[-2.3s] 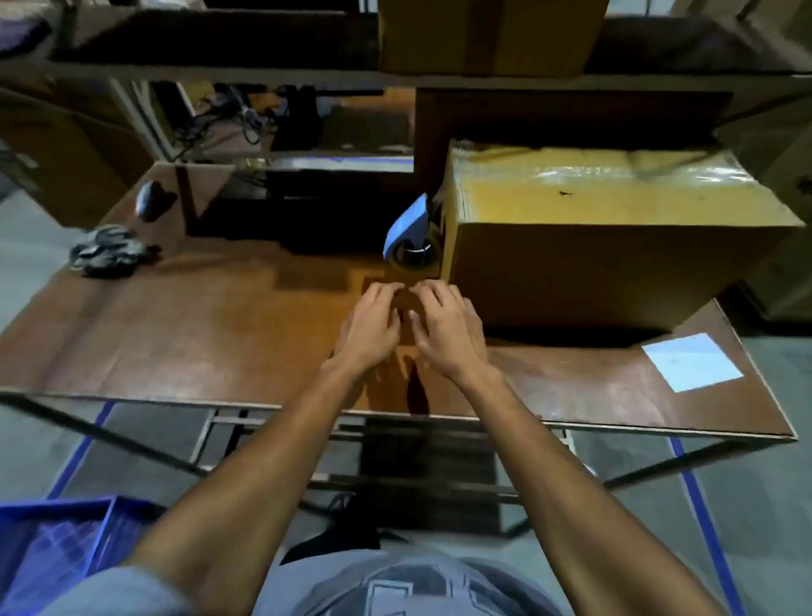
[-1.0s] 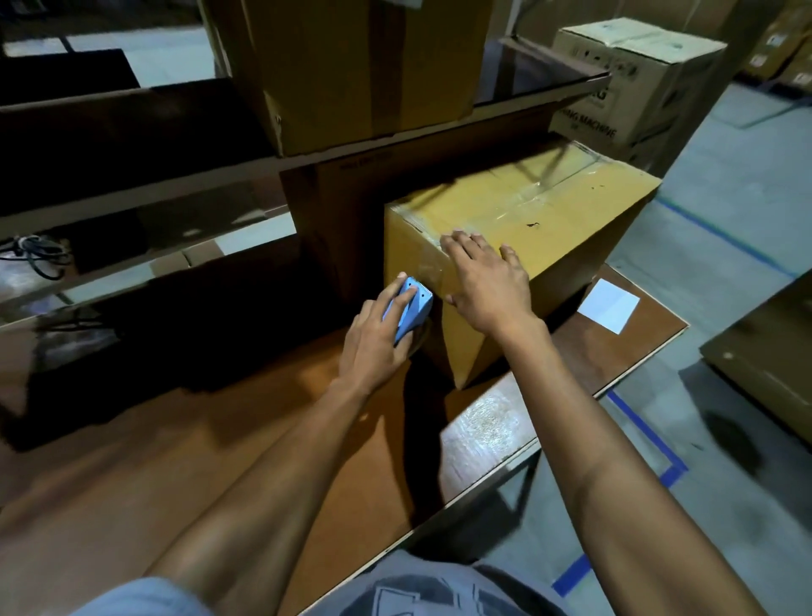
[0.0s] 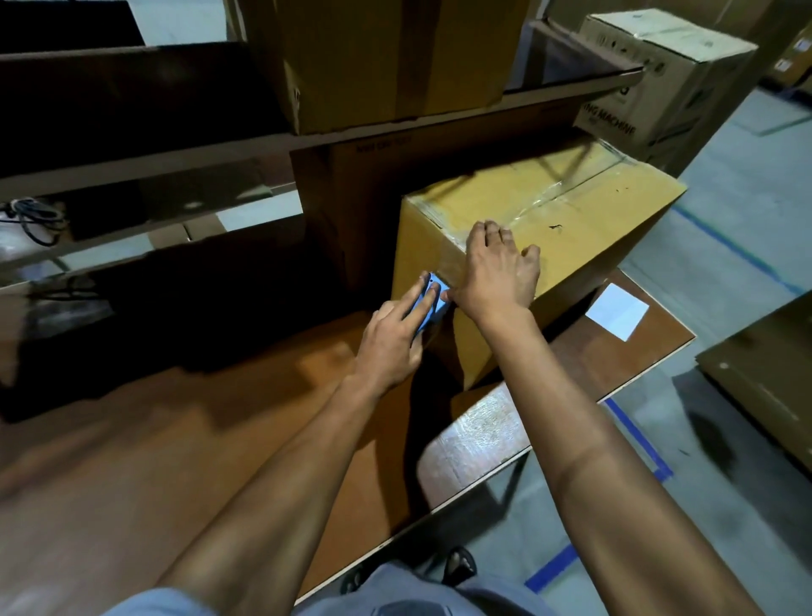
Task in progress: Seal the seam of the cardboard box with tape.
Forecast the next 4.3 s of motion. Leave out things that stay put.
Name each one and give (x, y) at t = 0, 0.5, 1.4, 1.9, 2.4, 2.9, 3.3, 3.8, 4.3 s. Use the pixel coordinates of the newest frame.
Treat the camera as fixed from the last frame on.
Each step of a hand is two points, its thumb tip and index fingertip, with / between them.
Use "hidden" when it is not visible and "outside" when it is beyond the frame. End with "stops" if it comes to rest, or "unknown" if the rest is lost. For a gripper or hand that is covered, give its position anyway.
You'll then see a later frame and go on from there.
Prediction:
blue tape cutter with clear tape roll: (429, 309) (431, 312) (426, 315) (434, 317) (431, 319) (432, 319) (425, 334) (395, 353) (373, 371)
left hand: (412, 337)/(429, 287) (421, 336)/(431, 289) (431, 340)/(433, 287) (411, 344)/(436, 290) (406, 342)/(436, 290) (419, 329)/(436, 289) (415, 335)/(430, 297) (394, 335)/(397, 301) (373, 337)/(376, 317)
right hand: (443, 289)/(486, 216) (446, 283)/(475, 212) (449, 283)/(466, 213) (443, 284)/(467, 209) (446, 287)/(465, 213) (449, 292)/(465, 213) (449, 296)/(464, 213) (439, 305)/(452, 204) (423, 351)/(377, 300)

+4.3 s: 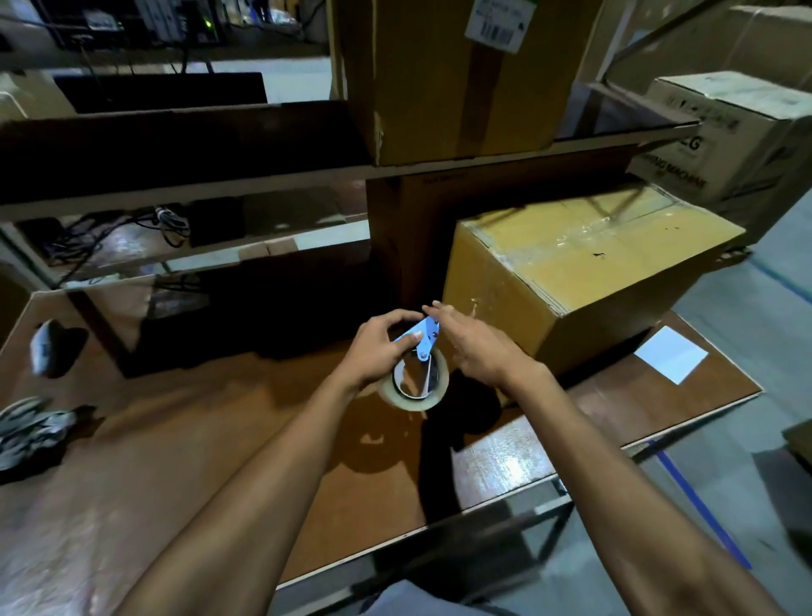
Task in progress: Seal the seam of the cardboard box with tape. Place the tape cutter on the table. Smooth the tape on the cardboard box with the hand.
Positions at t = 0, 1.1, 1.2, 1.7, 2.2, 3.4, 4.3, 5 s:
blue tape cutter with clear tape roll: (415, 367) (387, 378) stops
left hand: (418, 336)/(422, 320) (360, 339)/(358, 350) (355, 333)/(356, 344) (355, 321)/(354, 324) (473, 308)/(462, 280) (523, 282)/(490, 258) (520, 288)/(489, 264) (532, 301)/(503, 262)
right hand: (461, 355)/(425, 305) (401, 393)/(421, 381) (397, 389)/(418, 376) (433, 392)/(439, 362) (495, 280)/(489, 253) (516, 264)/(507, 244) stops

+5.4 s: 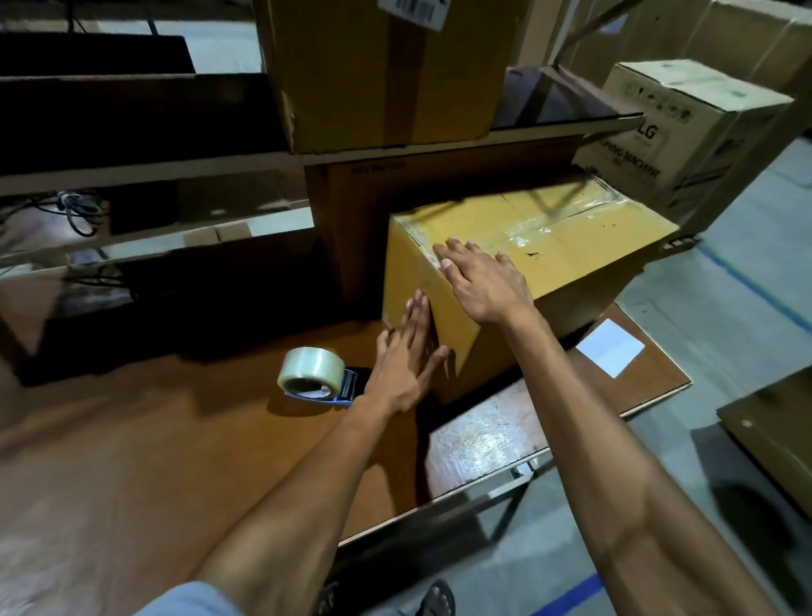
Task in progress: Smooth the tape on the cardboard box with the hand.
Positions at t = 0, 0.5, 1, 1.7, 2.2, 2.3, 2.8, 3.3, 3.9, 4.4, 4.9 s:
left hand: (445, 344)/(423, 297) (449, 310)/(427, 267) (439, 324)/(418, 283) (435, 316)/(413, 274) (440, 332)/(417, 291) (435, 331)/(414, 291) (438, 329)/(417, 289) (451, 311)/(427, 269) (462, 313)/(431, 270) (460, 304)/(427, 259) (417, 351)/(405, 306)
right hand: (445, 259)/(439, 240) (447, 260)/(441, 241) (445, 260)/(441, 241) (453, 253)/(445, 249) (455, 257)/(441, 259) stops

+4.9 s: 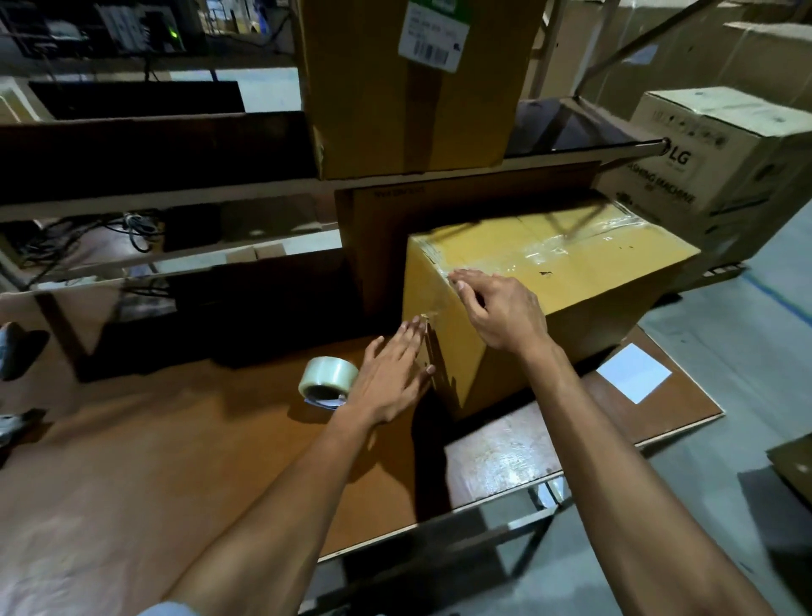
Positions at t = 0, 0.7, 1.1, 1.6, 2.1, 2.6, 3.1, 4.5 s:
blue tape cutter with clear tape roll: (330, 385) (340, 384) (346, 385) (351, 387) (355, 392) (351, 391) (349, 392) (342, 392)
left hand: (430, 365)/(420, 321) (352, 381)/(348, 346) (350, 392)/(347, 353) (352, 395)/(347, 357) (368, 404)/(351, 360) (369, 416)/(328, 347) (370, 418)/(333, 349) (361, 417)/(328, 355)
right hand: (461, 279)/(452, 272) (399, 375)/(401, 374) (374, 397)/(383, 399) (375, 404)/(381, 407) (376, 404)/(382, 411) (377, 414)/(384, 417) (378, 418)/(384, 418) (375, 410)/(373, 414)

